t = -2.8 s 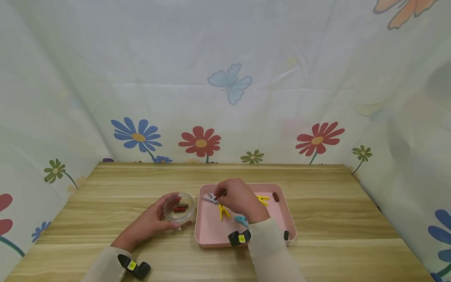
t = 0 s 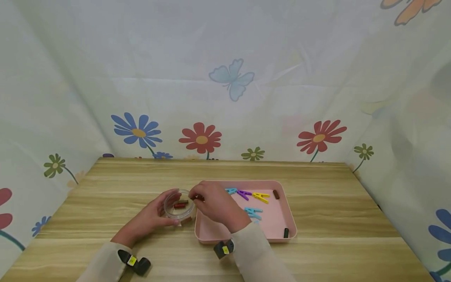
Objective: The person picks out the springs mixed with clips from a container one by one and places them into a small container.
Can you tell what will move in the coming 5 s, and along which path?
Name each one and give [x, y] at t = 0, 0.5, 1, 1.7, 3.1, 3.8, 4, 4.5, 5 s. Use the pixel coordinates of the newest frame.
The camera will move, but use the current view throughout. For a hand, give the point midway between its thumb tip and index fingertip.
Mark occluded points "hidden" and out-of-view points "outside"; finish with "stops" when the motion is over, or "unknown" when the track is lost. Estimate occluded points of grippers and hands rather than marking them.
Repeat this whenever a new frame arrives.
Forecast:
small dark brown spring: [197, 197] [194, 197] [191, 199] [186, 203] [186, 204] [185, 203] [181, 203] stops
right hand: [187, 198] [184, 199] [182, 199] [179, 203] [179, 205] [179, 204] [180, 203] [182, 201] [185, 198]

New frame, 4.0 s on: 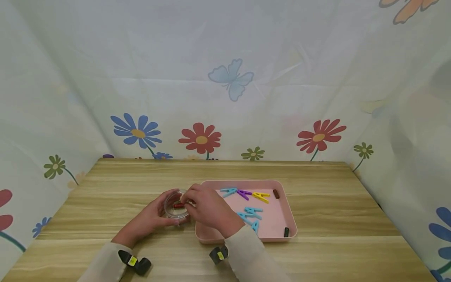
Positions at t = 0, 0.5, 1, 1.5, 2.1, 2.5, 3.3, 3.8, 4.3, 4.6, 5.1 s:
right hand: [180, 203] [182, 201] [185, 198] [190, 195] [197, 190] [200, 190] [206, 186] [211, 184] [217, 181] [219, 181] [225, 179]

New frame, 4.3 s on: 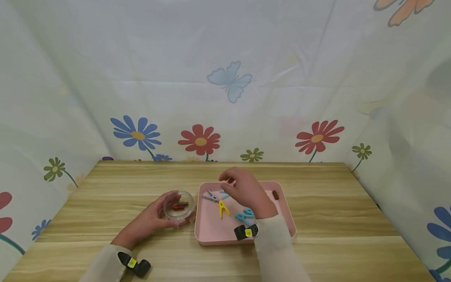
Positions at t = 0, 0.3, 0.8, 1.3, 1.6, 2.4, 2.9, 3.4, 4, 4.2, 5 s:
right hand: [216, 182] [219, 181] [224, 180] [229, 179] [233, 179] [242, 178] [246, 177] [250, 179] [255, 180] [256, 182] [258, 185]

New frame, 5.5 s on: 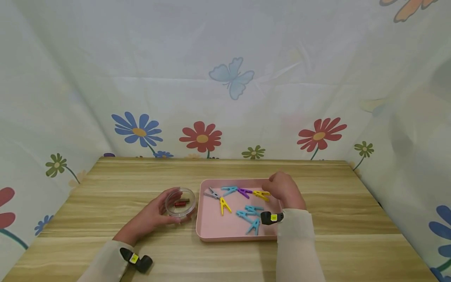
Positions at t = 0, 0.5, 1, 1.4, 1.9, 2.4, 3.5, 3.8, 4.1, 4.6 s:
small reddish-brown spring: hidden hidden hidden hidden hidden hidden [261, 185] [258, 183] [254, 181] [248, 181]
right hand: [260, 184] [258, 187] [258, 189] [259, 191] [262, 196] [261, 195] [253, 188] [249, 187] [244, 185] [236, 184]

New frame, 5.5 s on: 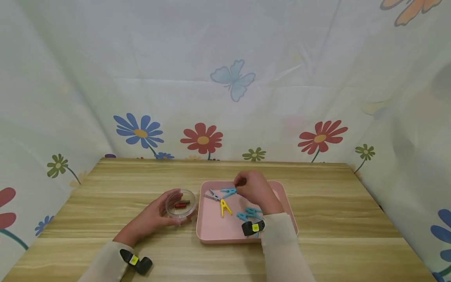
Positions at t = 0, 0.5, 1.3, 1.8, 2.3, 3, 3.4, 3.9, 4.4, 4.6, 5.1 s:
small reddish-brown spring: [240, 183] [237, 184] [230, 185] [227, 185] [223, 185] [216, 187] [211, 189] [206, 191] [201, 194] [198, 196] [194, 200]
right hand: [230, 186] [226, 186] [219, 187] [216, 187] [211, 186] [203, 188] [200, 189] [195, 191] [190, 195] [187, 196] [184, 199]

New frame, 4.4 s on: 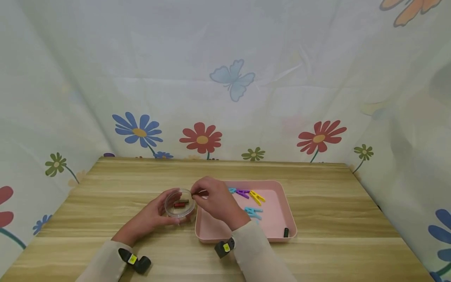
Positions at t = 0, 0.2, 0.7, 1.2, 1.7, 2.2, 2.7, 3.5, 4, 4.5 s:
small reddish-brown spring: [199, 193] [197, 196] [193, 199] [188, 202] [187, 202] [185, 203] stops
right hand: [189, 194] [186, 195] [183, 199] [180, 201] [179, 204] [179, 203] [179, 204] [183, 203] [193, 204] [206, 206]

